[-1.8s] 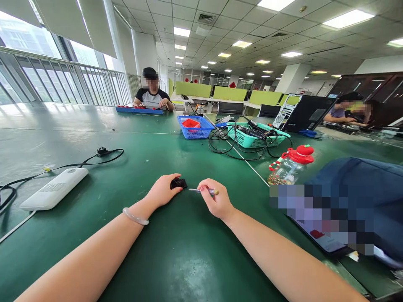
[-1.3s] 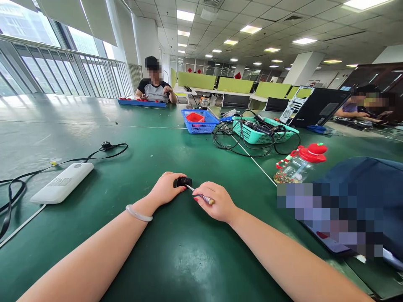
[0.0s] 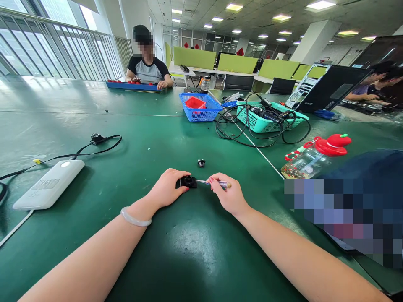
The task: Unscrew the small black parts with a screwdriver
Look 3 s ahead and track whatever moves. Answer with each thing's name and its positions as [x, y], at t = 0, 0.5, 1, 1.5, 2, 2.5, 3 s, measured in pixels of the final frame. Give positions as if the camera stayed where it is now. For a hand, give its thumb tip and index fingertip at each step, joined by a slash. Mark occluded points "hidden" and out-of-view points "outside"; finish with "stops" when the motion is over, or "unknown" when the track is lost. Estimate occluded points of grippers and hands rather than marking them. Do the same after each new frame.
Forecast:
small silver screwdriver: [212, 183] [210, 195] [210, 189] [218, 169] [224, 173] [224, 172] [229, 175]
black plastic housing: [187, 182] [188, 182] [186, 182] [185, 180] [187, 178] [198, 180] hidden
small black and silver insert: [201, 163] [201, 163] [201, 163] [201, 163] [197, 178] [204, 180] [208, 187]
left hand: [188, 188]/[192, 175] [190, 190]/[191, 175] [189, 188]/[191, 175] [180, 176]/[183, 168] [185, 182]/[192, 172] [205, 186]/[205, 171] [212, 191]/[206, 187]
right hand: [211, 180]/[209, 187] [207, 194]/[204, 200] [207, 187]/[204, 192] [217, 170]/[213, 169] [229, 169]/[223, 175] [227, 165]/[221, 173] [236, 165]/[229, 175]

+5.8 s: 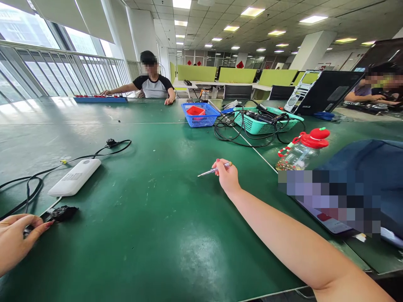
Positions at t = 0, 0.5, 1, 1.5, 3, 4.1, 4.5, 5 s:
small silver screwdriver: [213, 170] [213, 171] [213, 171] [213, 177] [198, 191] [210, 173] [209, 178] [205, 181]
black plastic housing: [64, 214] [79, 209] [89, 206] [188, 173] [187, 173] [189, 175] stops
right hand: [217, 159]/[213, 170] [216, 159]/[213, 170] [215, 160]/[212, 171] [213, 171]/[210, 180] [193, 194]/[196, 196] [208, 165]/[207, 176] [206, 172]/[205, 182] [201, 178]/[199, 186]

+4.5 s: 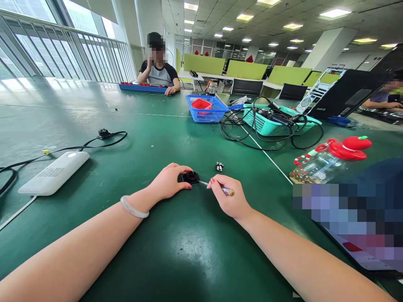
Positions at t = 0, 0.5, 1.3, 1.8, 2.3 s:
small silver screwdriver: [216, 187] [210, 190] [223, 172] [239, 167] [233, 169]
small black and silver insert: [219, 167] [219, 167] [219, 167] [220, 166] [201, 180]
left hand: [191, 185]/[193, 171] [192, 185]/[194, 171] [178, 169]/[185, 165] [194, 181]/[199, 171] [205, 184]/[204, 173]
right hand: [212, 180]/[210, 191] [205, 187]/[203, 195] [227, 167]/[219, 174] [241, 161]/[235, 170] [239, 159]/[232, 172]

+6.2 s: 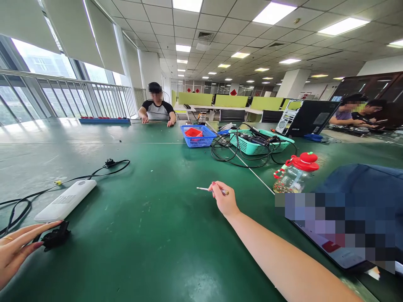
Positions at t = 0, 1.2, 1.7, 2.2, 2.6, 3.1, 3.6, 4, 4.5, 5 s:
small silver screwdriver: [212, 190] [212, 191] [209, 197] [200, 209] [198, 213] [193, 218] [194, 212] [193, 211] [202, 199] [205, 198]
right hand: [212, 182]/[210, 193] [212, 184]/[210, 195] [208, 191]/[207, 203] [197, 209]/[195, 214] [194, 213]/[192, 217] [189, 221]/[189, 222] [190, 213]/[187, 215] [190, 214]/[187, 215] [198, 198]/[197, 200] [199, 194]/[201, 203]

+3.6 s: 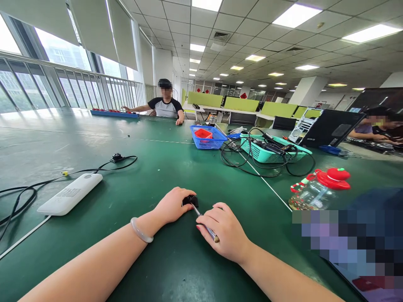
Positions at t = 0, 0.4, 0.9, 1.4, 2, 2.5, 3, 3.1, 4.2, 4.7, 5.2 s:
small silver screwdriver: [205, 222] [204, 222] [215, 209] [217, 208] [218, 211] [210, 223] [217, 210] [217, 210] [222, 197] [221, 202] [171, 301]
small black and silver insert: hidden hidden [199, 199] [205, 194] [205, 194] [205, 194] [205, 194] [205, 194] [204, 195] [201, 202] [199, 207]
left hand: [191, 206]/[196, 195] [192, 206]/[197, 194] [193, 208]/[198, 189] [193, 213]/[198, 199] [193, 213]/[198, 199] [195, 216]/[201, 201] [194, 213]/[199, 199] [194, 213]/[200, 198] [188, 198]/[192, 193] [189, 201]/[191, 194] [198, 212]/[201, 206]
right hand: [201, 224]/[198, 225] [200, 224]/[197, 225] [211, 207]/[208, 209] [212, 202]/[212, 213] [213, 203]/[216, 218] [205, 221]/[204, 229] [214, 204]/[215, 217] [214, 204]/[215, 217] [221, 192]/[218, 199] [220, 194]/[216, 204] outside

